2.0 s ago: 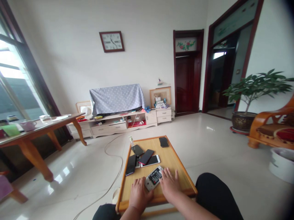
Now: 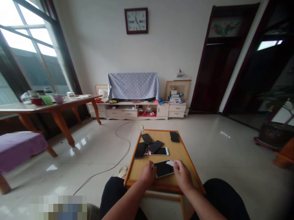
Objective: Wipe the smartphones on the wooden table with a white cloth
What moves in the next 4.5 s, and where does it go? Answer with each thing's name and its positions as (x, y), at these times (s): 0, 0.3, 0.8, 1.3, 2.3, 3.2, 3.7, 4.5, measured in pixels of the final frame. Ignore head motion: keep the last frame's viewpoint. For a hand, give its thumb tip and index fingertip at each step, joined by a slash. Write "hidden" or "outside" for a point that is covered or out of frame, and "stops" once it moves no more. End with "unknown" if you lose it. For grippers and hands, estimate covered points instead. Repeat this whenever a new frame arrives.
small white cloth: (170, 163) (169, 166) (170, 163) hidden hidden (170, 163) (166, 171) (157, 169)
left hand: (155, 168)/(154, 166) (157, 170)/(155, 169) (161, 179)/(157, 165) (158, 177)/(156, 165) (158, 177)/(155, 165) (160, 181)/(158, 168) (160, 180)/(157, 168) (159, 178)/(155, 163)
right hand: (176, 165)/(175, 162) (173, 168)/(171, 169) (175, 160)/(175, 158) (160, 173)/(157, 167) (159, 174)/(156, 168) (169, 168)/(168, 163) (166, 176)/(163, 170) (159, 170)/(157, 166)

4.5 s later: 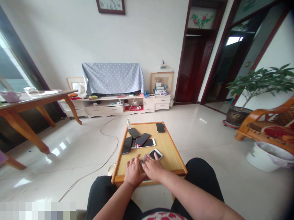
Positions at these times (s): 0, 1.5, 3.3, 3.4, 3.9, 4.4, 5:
white smartphone: (153, 157) (153, 156) (157, 154) (158, 154) (162, 156) (158, 157) (155, 158)
small white cloth: (143, 161) (142, 158) (164, 158) (165, 159) (174, 150) (163, 156) (160, 152)
left hand: (145, 169)/(141, 156) (144, 170)/(141, 157) (156, 158)/(151, 150) (159, 157)/(153, 150) (165, 167)/(156, 152) (154, 167)/(149, 154) (151, 169)/(145, 155)
right hand: (145, 162)/(142, 158) (142, 165)/(138, 161) (165, 158)/(165, 158) (164, 160)/(164, 159) (176, 151)/(173, 150) (166, 157)/(164, 156) (160, 156)/(159, 153)

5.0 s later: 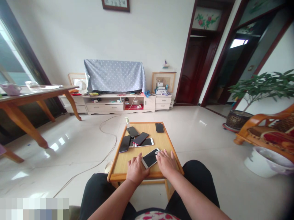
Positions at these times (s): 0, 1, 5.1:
small white cloth: (157, 153) (155, 150) (172, 131)
right hand: (157, 156)/(156, 153) (155, 153)/(155, 148) (174, 129)/(172, 133)

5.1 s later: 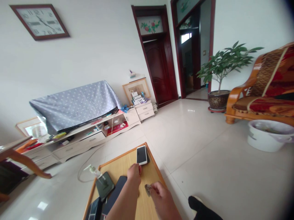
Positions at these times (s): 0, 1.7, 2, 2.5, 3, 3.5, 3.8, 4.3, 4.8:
small white cloth: (148, 189) (132, 218) (132, 219) (131, 218) (135, 211) (136, 210) (133, 213) outside outside
dark blue smartphone: (115, 193) outside outside outside outside outside outside outside outside
white smartphone: hidden outside outside (108, 207) (120, 190) stops
right hand: (148, 186)/(149, 193) (133, 218)/(136, 213) (132, 218)/(136, 211) (131, 217)/(135, 213) (135, 209)/(140, 204) (136, 209)/(140, 203) (134, 213)/(137, 207) outside outside

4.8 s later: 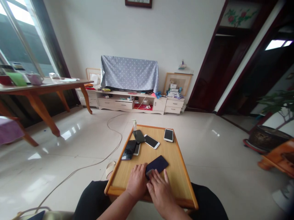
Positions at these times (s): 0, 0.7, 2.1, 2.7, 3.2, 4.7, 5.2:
small white cloth: (150, 173) (150, 176) (145, 180) (153, 167) (154, 165) hidden hidden
dark blue smartphone: (157, 166) (151, 177) (149, 178) (150, 175) (149, 176) hidden hidden
left hand: (147, 179)/(148, 165) (147, 192)/(143, 178) (144, 194)/(140, 178) (147, 189)/(143, 174) (147, 190)/(143, 170) unknown
right hand: (150, 183)/(147, 173) (151, 184)/(150, 176) (146, 187)/(145, 179) (152, 174)/(151, 168) (152, 173)/(151, 168) unknown

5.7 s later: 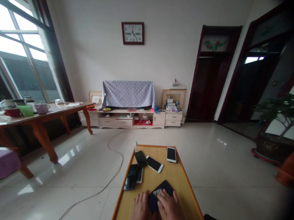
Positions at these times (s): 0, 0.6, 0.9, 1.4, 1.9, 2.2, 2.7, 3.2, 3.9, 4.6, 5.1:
small white cloth: (158, 193) (164, 186) (167, 188) (164, 185) (166, 185) (151, 200) (151, 199) (149, 195) (155, 184) (162, 177) (163, 177)
right hand: (160, 201)/(156, 194) (166, 194)/(164, 191) (171, 187)/(169, 189) (166, 189)/(165, 191) (168, 189)/(168, 191) (158, 200)/(158, 202) (155, 201)/(157, 202) (151, 197)/(152, 198) (156, 185)/(157, 188) (162, 178)/(163, 182) (163, 179)/(164, 183)

